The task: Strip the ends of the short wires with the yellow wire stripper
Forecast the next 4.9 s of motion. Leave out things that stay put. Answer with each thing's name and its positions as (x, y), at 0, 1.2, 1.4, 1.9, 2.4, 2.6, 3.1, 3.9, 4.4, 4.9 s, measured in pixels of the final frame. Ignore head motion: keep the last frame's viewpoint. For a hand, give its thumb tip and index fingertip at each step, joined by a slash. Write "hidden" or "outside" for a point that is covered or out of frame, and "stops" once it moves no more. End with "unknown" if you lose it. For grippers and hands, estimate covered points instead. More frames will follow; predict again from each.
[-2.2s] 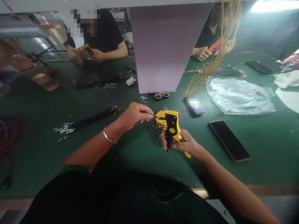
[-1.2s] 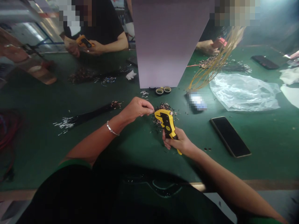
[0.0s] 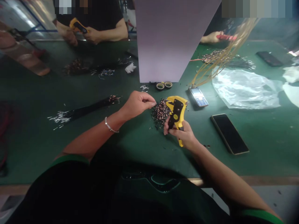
short black wire: (155, 103) (154, 105) (154, 106) (154, 107) (154, 105) (154, 104) (156, 105) (152, 103) (153, 104) (157, 114)
left hand: (154, 104)/(155, 106) (157, 103)/(160, 104) (158, 104)/(161, 107) (158, 105)/(161, 107) (159, 105)/(161, 106) (157, 104)/(159, 107) (156, 106)/(158, 107) (155, 102)/(158, 105) (157, 103)/(160, 104) (163, 115)/(164, 116)
right hand: (169, 131)/(169, 123) (173, 137)/(165, 125) (172, 138)/(165, 126) (170, 136)/(167, 128) (169, 134)/(170, 131) (167, 134)/(168, 131) (164, 131)/(167, 127) (169, 133)/(168, 123) (172, 136)/(165, 125) (173, 134)/(167, 124)

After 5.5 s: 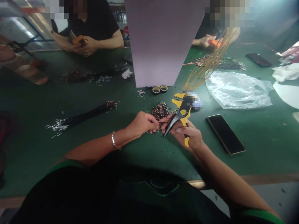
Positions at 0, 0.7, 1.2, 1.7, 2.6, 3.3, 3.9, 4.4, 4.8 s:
yellow and black wire stripper: (183, 113) (182, 113) (181, 113) (172, 120) (169, 124) (170, 126) (165, 126) (162, 123) (173, 121)
short black wire: (158, 124) (159, 125) (156, 124) (149, 108) (150, 112) (151, 113) (151, 113) (150, 111) (151, 108)
left hand: (160, 127)/(158, 127) (157, 125)/(159, 128) (155, 125)/(156, 129) (148, 108)/(149, 110) (150, 113)/(150, 116) (149, 114)/(150, 116) (150, 113)/(151, 115) (150, 113)/(152, 115) (149, 110)/(149, 112)
right hand: (177, 131)/(171, 122) (178, 132)/(171, 120) (175, 132)/(170, 121) (169, 141)/(162, 128) (167, 145)/(159, 132) (165, 144)/(161, 136) (160, 142)/(162, 137) (159, 139)/(161, 135) (164, 135)/(165, 129)

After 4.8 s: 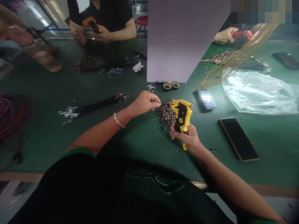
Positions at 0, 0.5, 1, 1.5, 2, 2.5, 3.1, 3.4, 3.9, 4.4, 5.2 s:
yellow and black wire stripper: (182, 118) (180, 110) (175, 116) (177, 117) (176, 117) (174, 117) (185, 117) (191, 116) (183, 117) stops
left hand: (157, 105)/(157, 107) (157, 102)/(158, 107) (161, 109)/(159, 114) (163, 115)/(161, 119) (162, 110)/(159, 115) (160, 109)/(158, 114) (156, 104)/(157, 106) (155, 103)/(157, 105) (156, 104)/(158, 107) (162, 106)/(164, 110) (166, 104)/(167, 108)
right hand: (171, 132)/(172, 126) (178, 121)/(181, 114) (178, 120)/(178, 115) (179, 124)/(175, 127) (172, 125)/(169, 126) (176, 125)/(177, 117) (183, 120)/(179, 114) (183, 125)/(182, 115) (174, 129)/(173, 122) (173, 128)/(172, 121) (174, 127)/(172, 119)

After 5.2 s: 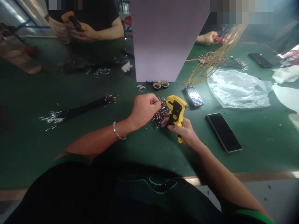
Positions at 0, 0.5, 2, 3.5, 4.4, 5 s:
yellow and black wire stripper: (176, 114) (176, 115) (163, 116) (173, 111) (175, 114) (174, 116)
left hand: (157, 104)/(159, 108) (163, 114)/(163, 118) (172, 119)/(163, 120) (158, 107)/(160, 107) (156, 102)/(156, 102) (156, 106)/(156, 106)

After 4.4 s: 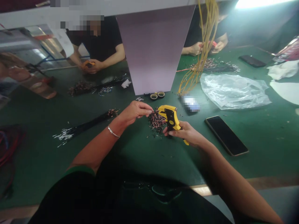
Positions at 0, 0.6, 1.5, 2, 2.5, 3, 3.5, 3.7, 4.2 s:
yellow and black wire stripper: (171, 121) (171, 124) (167, 125) (163, 125) (164, 127) (166, 125) (173, 124) (173, 126) (174, 124)
short black wire: (154, 111) (153, 114) (152, 116) (149, 114) (149, 114) (147, 112) (150, 110) stops
right hand: (169, 134)/(165, 129) (168, 138)/(162, 129) (166, 138)/(162, 132) (162, 138)/(163, 135) (163, 137)/(167, 137) (164, 137)/(168, 136) (166, 138)/(167, 134) (166, 140)/(166, 136) (170, 140)/(166, 135)

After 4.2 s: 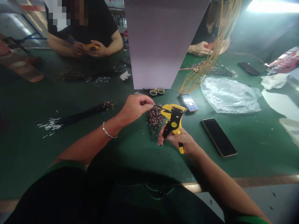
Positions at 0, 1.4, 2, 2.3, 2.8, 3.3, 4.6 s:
yellow and black wire stripper: (174, 123) (174, 123) (174, 124) (171, 126) (172, 122) (181, 120) (185, 117)
short black wire: (152, 105) (155, 109) (154, 110) (154, 110) (151, 107) (154, 113) (157, 119)
left hand: (152, 106)/(153, 106) (156, 110)/(158, 111) (155, 110)/(157, 111) (154, 111)/(157, 112) (152, 109)/(155, 110) (154, 115)/(156, 116) (156, 120)/(158, 123)
right hand: (169, 139)/(164, 133) (167, 138)/(165, 135) (165, 137)/(166, 137) (162, 136)/(166, 138) (164, 134)/(166, 134) (169, 132)/(168, 124) (172, 129)/(172, 121)

